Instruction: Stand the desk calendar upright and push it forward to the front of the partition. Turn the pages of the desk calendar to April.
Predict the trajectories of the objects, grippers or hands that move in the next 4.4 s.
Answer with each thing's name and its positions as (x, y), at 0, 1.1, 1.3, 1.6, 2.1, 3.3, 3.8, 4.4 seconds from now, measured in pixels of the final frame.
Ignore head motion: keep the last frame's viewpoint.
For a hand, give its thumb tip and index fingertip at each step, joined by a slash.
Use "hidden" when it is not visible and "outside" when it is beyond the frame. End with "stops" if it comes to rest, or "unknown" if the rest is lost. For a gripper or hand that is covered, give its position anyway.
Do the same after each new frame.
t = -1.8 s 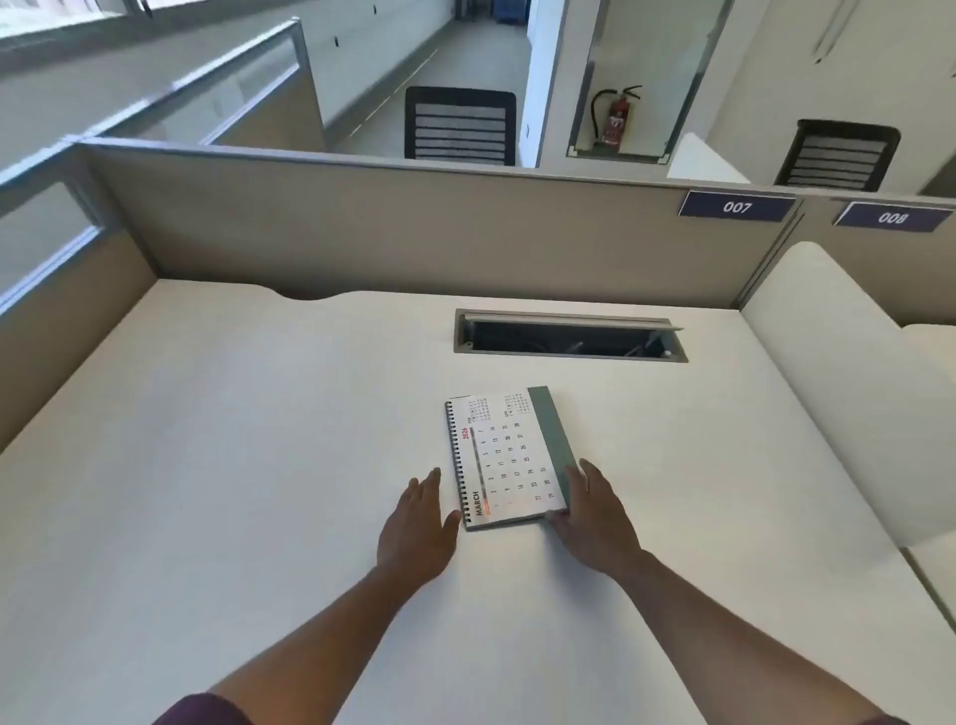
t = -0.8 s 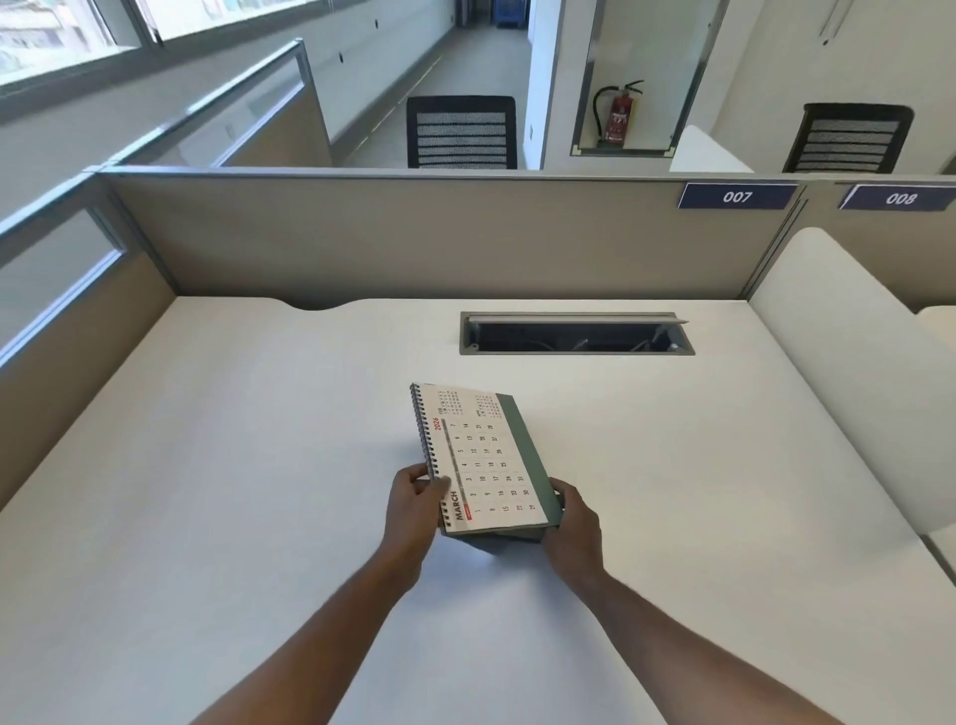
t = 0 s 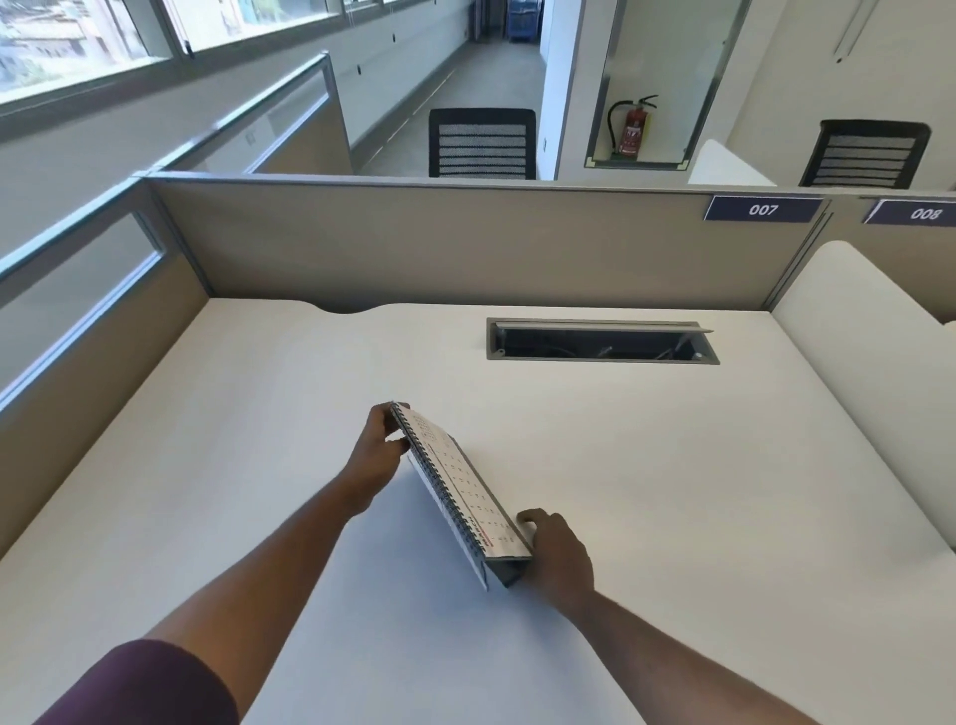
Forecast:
spiral-bound desk calendar: (460, 492) (472, 469) (472, 465) (462, 458) (409, 413) (386, 329) stops
left hand: (400, 449)/(408, 414) (401, 470)/(405, 484) (379, 443)/(414, 469) (361, 429)/(402, 452) (308, 400)/(345, 412) (315, 331)/(335, 337) (300, 325)/(330, 335) (317, 348)/(327, 341)
right hand: (508, 566)/(516, 523) (555, 467)/(524, 484) (550, 464)/(531, 482) (538, 443)/(521, 454) (479, 400)/(460, 412) (442, 329)/(425, 334) (443, 319)/(427, 329) (431, 351)/(434, 340)

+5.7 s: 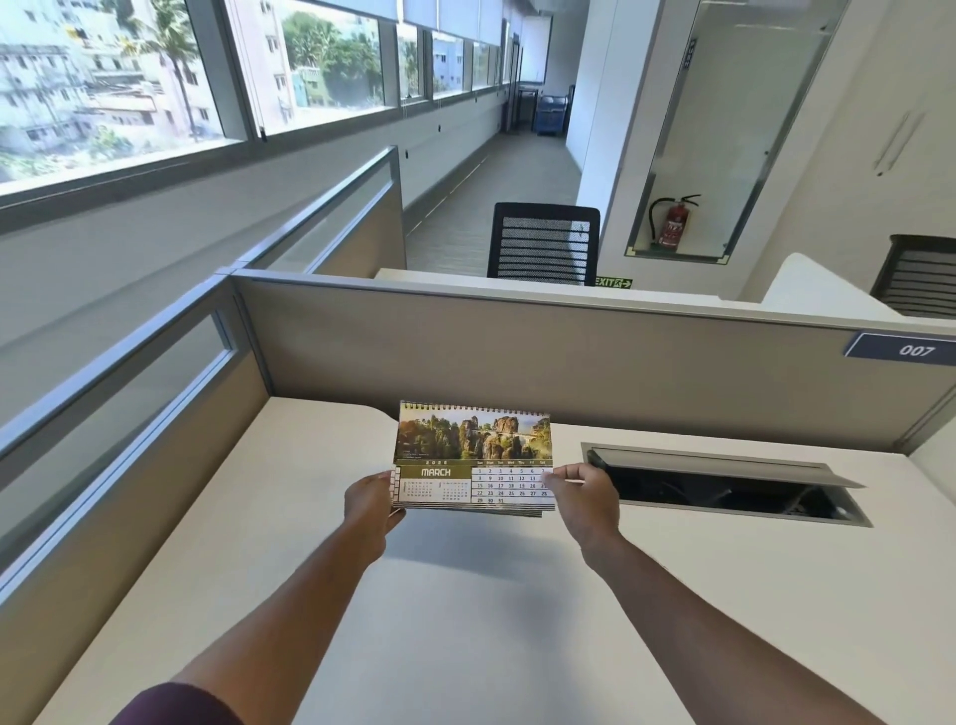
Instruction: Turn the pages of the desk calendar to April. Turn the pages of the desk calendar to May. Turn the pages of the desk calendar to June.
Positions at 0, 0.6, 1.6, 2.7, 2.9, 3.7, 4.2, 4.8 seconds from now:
left hand: (387, 481)/(400, 476) (396, 501)/(398, 481) (398, 493)/(395, 484) (396, 497)/(399, 482) (396, 496)/(396, 480) (382, 473)/(395, 485) (345, 456)/(396, 473) (360, 436)/(393, 452)
right hand: (546, 475)/(552, 485) (554, 362)/(524, 371) (523, 488)/(545, 485) (567, 379)/(533, 388) (546, 393)/(538, 391) (532, 489)/(540, 490) (563, 418)/(534, 417) (523, 416)/(516, 395)

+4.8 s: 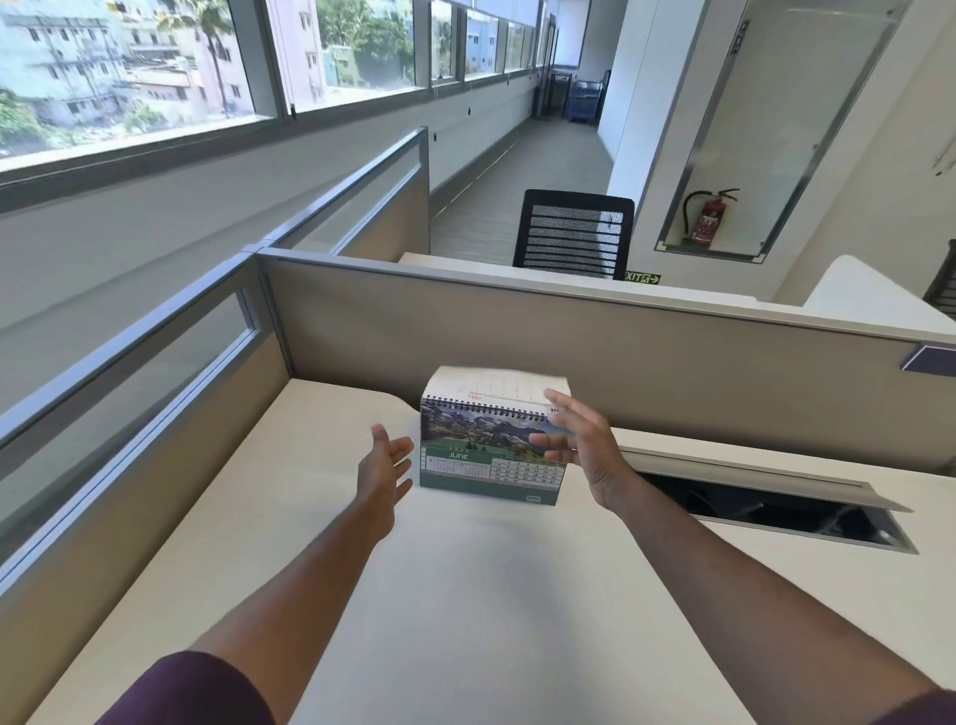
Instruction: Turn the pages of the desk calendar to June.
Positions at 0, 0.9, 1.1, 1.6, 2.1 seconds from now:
left hand: (381, 426)/(413, 443) (408, 405)/(423, 419) (408, 403)/(423, 420) (407, 406)/(433, 421) (409, 411)/(417, 423)
right hand: (552, 416)/(544, 393) (576, 430)/(569, 449) (572, 428)/(557, 447) (569, 437)/(554, 444) (570, 440)/(556, 446)

